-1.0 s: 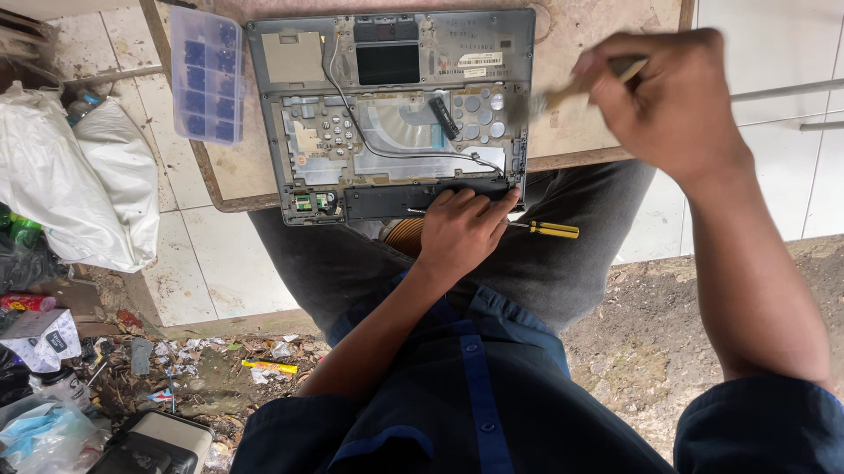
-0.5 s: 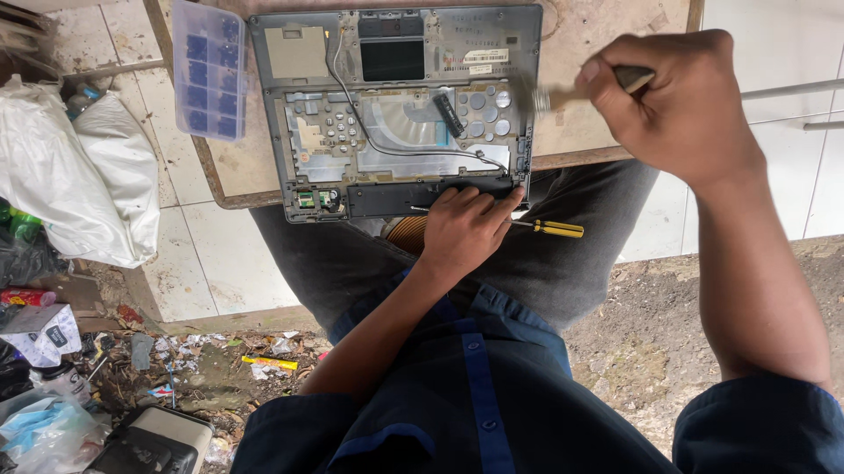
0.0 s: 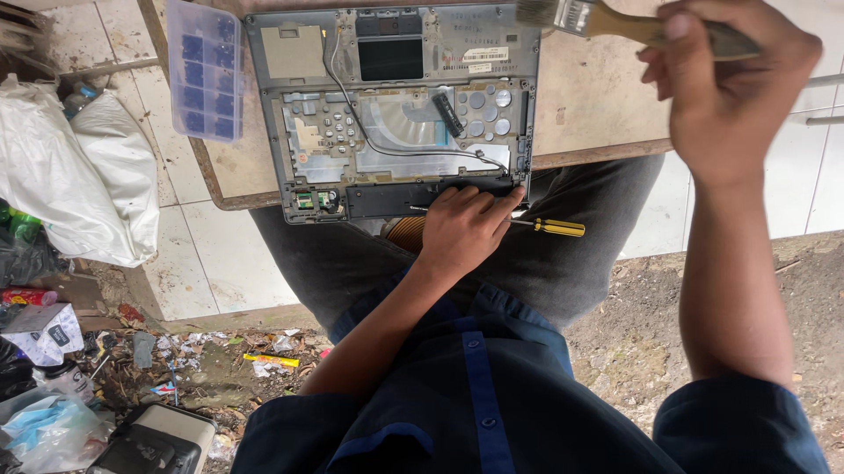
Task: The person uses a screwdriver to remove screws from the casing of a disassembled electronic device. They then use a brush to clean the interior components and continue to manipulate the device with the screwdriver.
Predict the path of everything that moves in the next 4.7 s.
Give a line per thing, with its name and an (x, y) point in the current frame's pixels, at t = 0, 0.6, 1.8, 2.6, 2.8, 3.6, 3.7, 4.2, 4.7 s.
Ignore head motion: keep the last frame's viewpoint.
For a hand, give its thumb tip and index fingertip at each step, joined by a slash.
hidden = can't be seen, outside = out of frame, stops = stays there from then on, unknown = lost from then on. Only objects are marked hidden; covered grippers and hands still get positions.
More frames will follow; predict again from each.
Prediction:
wooden-handled paintbrush: (630, 26) (670, 38) (653, 58) (649, 63) (649, 61) (647, 61) (647, 62) (645, 60) (604, 63)
yellow-handled screwdriver: (539, 224) (573, 75) (554, 139) (564, 144) (567, 145) (572, 129) (564, 115) (551, 141) (542, 171)
left hand: (506, 200)/(522, 192) (522, 90)/(529, 80) (520, 155)/(524, 140) (493, 145)/(507, 165) (494, 149)/(510, 166) (527, 147)/(512, 149) (522, 131)/(524, 122) (515, 152)/(516, 136) (526, 215)/(536, 117)
right hand: (677, 5)/(662, 22) (667, 76)/(679, 86) (666, 84)/(669, 93) (662, 85)/(668, 94) (663, 85)/(667, 94) (660, 86)/(667, 94) (660, 85)/(665, 93) (661, 84)/(665, 93) (619, 89)/(641, 92)

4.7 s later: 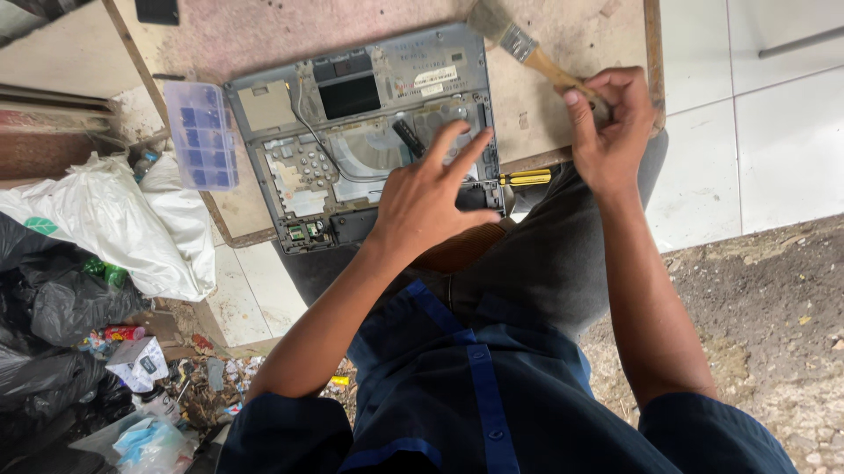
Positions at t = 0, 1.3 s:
yellow-handled screwdriver: (508, 179) outside
left hand: (502, 223)/(490, 129) (456, 31)/(449, 34)

